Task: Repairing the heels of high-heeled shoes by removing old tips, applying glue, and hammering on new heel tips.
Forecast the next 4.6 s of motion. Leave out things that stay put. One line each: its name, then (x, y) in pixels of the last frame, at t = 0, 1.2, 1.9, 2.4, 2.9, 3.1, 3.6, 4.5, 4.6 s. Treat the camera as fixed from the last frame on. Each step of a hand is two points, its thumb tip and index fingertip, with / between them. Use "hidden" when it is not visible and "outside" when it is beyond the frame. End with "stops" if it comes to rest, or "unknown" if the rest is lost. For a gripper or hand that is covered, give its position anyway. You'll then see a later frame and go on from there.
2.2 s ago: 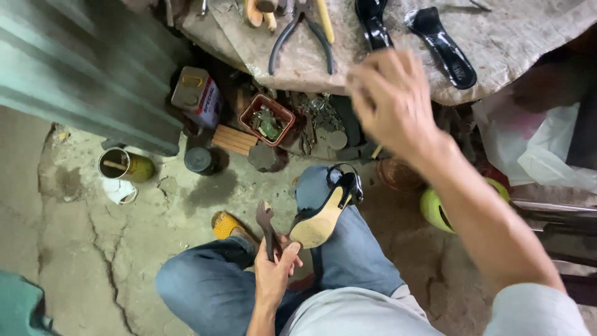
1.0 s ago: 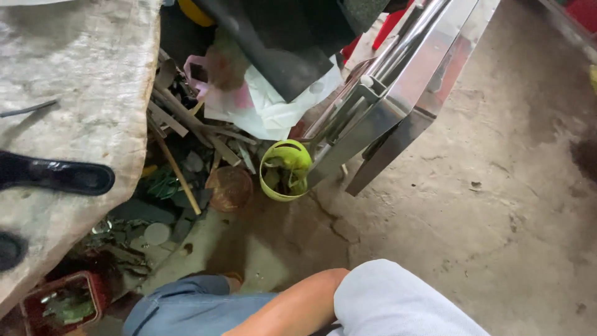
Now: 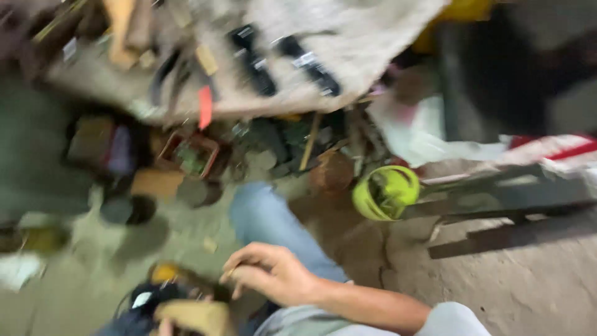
black high-heeled sandal with tan sole: (182, 313) (221, 317) (206, 319) (239, 315) (251, 186) (256, 191) (252, 220) stops
cobbler's pliers with one red handle: (189, 79) (189, 79) (189, 79) (189, 79) (189, 79) (189, 79) (189, 79) (165, 81) (162, 81)
small tan heel tip: (226, 275) (249, 298) (255, 296) (236, 291) (279, 201) (283, 203) (273, 227) (281, 232) (281, 232)
left hand: (196, 315)/(195, 306) (200, 312)/(203, 290) (189, 316)/(197, 298) (238, 290)/(238, 269) (181, 281)/(189, 262) (193, 264)/(198, 250) (188, 155)/(183, 140) (164, 69)/(164, 91) (156, 82)/(178, 89)
right hand: (234, 272)/(229, 273) (253, 296)/(249, 290) (256, 293)/(251, 285) (234, 302)/(218, 272) (277, 208)/(277, 198) (288, 208)/(288, 201) (275, 229)/(266, 219) (280, 231)/(273, 225) (280, 232)/(274, 227)

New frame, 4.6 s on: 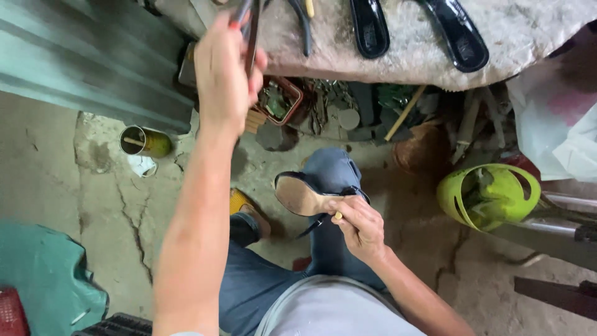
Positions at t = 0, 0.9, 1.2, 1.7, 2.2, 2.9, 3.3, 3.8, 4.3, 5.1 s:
black high-heeled sandal with tan sole: (312, 197) (301, 198) (302, 197) (303, 199) (299, 205) (304, 175) (277, 205) (275, 218) (276, 217) (282, 192)
cobbler's pliers with one red handle: (248, 23) (294, 246) (289, 264) (294, 254) (294, 251) (280, 306) outside (290, 335) (291, 334) (297, 316)
small tan heel tip: (338, 216) (330, 218) (332, 215) (331, 218) (328, 223) (352, 240) (326, 285) (325, 290) (325, 290) (316, 274)
left hand: (235, 31)/(258, 41) (275, 283)/(284, 265) (273, 299)/(283, 289) (283, 287)/(287, 267) (285, 281)/(287, 258) (278, 327)/outside outside outside outside outside
right hand: (337, 217)/(332, 208) (331, 216)/(327, 212) (334, 212)/(325, 210) (334, 219)/(325, 214) (330, 229)/(320, 221) (320, 223)/(329, 218) (300, 241)/(309, 236) (298, 245)/(311, 237) (299, 244)/(311, 238) (297, 239)/(304, 225)

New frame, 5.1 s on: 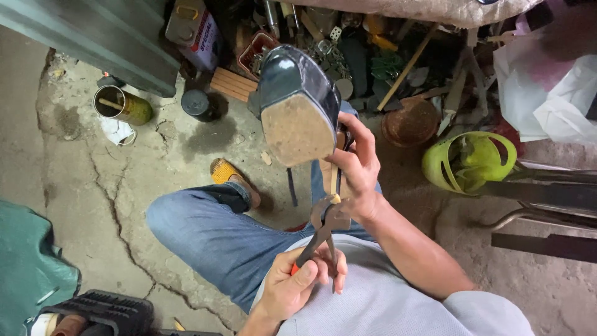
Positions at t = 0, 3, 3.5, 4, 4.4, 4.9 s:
black high-heeled sandal with tan sole: (304, 117) (272, 169) (259, 217) (259, 217) (262, 215) (251, 201)
cobbler's pliers with one red handle: (321, 233) outside stops
small tan heel tip: (336, 199) (256, 161) (256, 162) (265, 163) (273, 160) (270, 147)
right hand: (317, 166)/(325, 150) (265, 166)/(261, 152) (256, 169)/(258, 159) (262, 170)/(260, 156) (269, 164)/(267, 155) (276, 157)/(275, 143)

